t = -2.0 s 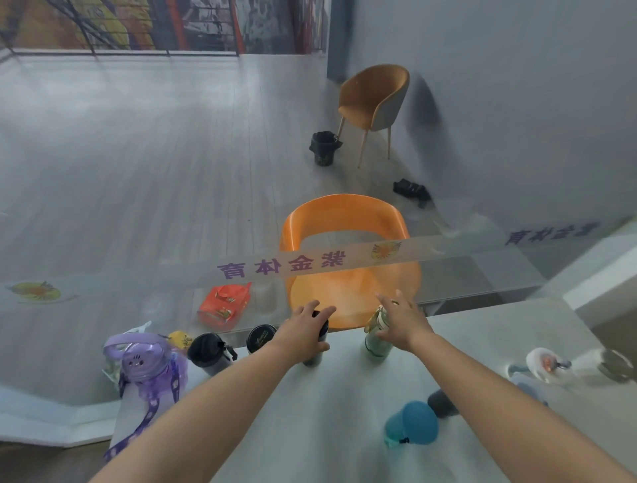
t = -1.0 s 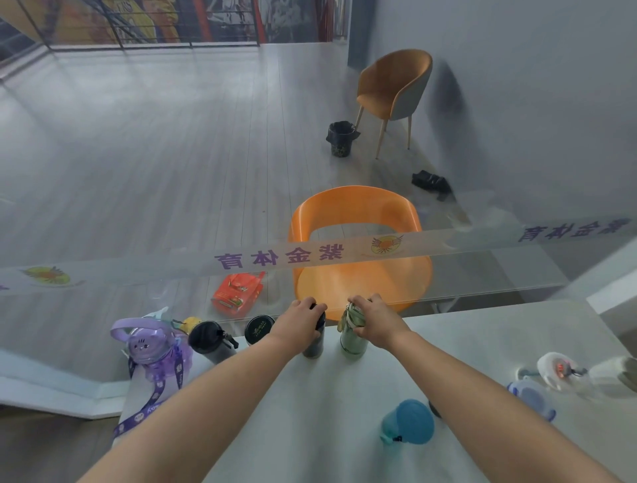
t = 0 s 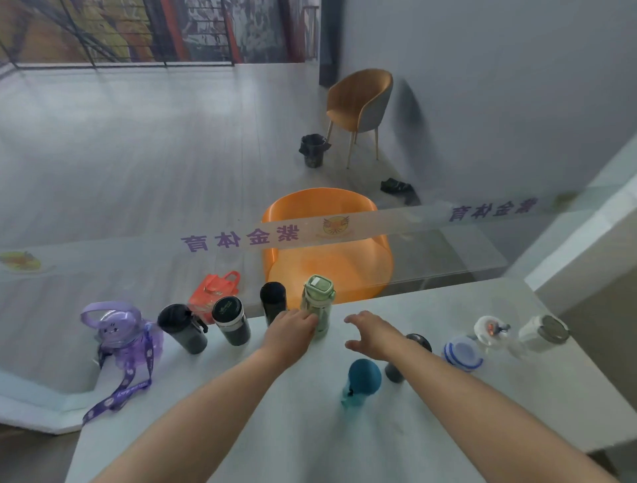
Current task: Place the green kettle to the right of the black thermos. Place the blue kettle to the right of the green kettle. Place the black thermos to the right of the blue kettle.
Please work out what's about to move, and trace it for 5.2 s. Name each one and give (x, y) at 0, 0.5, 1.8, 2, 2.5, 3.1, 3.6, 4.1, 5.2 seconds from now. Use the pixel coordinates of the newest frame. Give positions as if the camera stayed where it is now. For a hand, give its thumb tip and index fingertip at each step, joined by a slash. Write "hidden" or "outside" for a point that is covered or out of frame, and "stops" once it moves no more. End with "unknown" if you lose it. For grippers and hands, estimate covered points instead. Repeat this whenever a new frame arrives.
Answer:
teal blue bottle: (360, 382) (355, 381) (357, 299) (357, 298) (369, 292) (369, 292) (368, 294) (375, 299) (361, 302)
dark gray thermos with black lid: (407, 359) (407, 359) (407, 359) (407, 359) (407, 359) (400, 362) (393, 305) (395, 300) (407, 294)
left hand: (308, 328)/(310, 328) (318, 340)/(328, 332) (333, 291)/(326, 278) (331, 292)/(325, 278) (349, 298)/(343, 284) (360, 310)/(369, 304) (363, 303)/(365, 285) (376, 302)/(373, 286) (395, 309)/(391, 273)
right hand: (345, 342)/(347, 317) (364, 386)/(350, 355) (356, 309)/(344, 286) (356, 309)/(344, 287) (373, 309)/(364, 280) (414, 366)/(395, 337) (404, 306)/(393, 287) (400, 296)/(391, 282) (430, 307)/(429, 273)

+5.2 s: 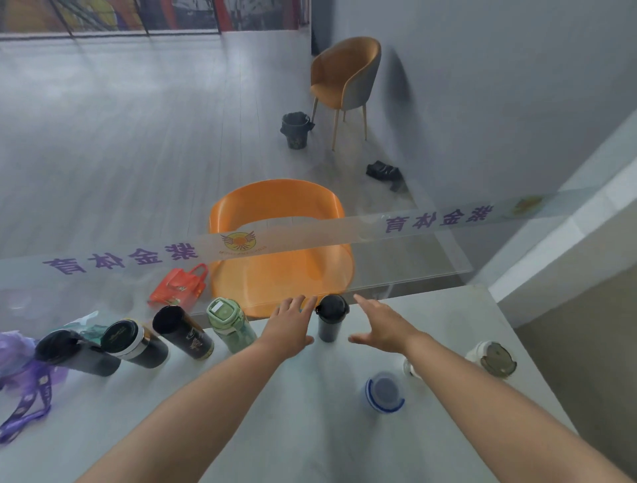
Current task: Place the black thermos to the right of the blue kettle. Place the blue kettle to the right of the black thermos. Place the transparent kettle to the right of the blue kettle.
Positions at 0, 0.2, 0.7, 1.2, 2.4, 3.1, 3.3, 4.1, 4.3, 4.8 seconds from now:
pale blue bottle with blue-rimmed lid: (382, 393) (382, 393) (377, 356) (380, 314) (387, 310) (387, 312) (387, 313) (377, 309) stops
transparent bottle with white lid: (411, 368) (411, 368) (411, 368) (411, 368) (411, 368) (427, 331) (419, 317) (436, 315) stops
white cup with gray-brown lid: (492, 361) (492, 361) (492, 361) (492, 361) (492, 361) (492, 361) (492, 361) (492, 361) (488, 361) (474, 332)
left hand: (313, 338)/(312, 294) (326, 344)/(327, 302) (337, 332)/(338, 297) (347, 321)/(343, 294) (392, 320)/(391, 289) (394, 313)/(390, 293) (392, 315)/(389, 292) (439, 319)/(437, 295) (452, 328)/(453, 302) (440, 319)/(440, 298)
right hand: (348, 338)/(358, 294) (361, 376)/(370, 334) (386, 370)/(372, 334) (386, 325)/(372, 294) (424, 362)/(418, 322) (440, 345)/(422, 321) (430, 328)/(416, 305) (473, 344)/(471, 312) (492, 376)/(485, 332) (485, 347)/(475, 315)

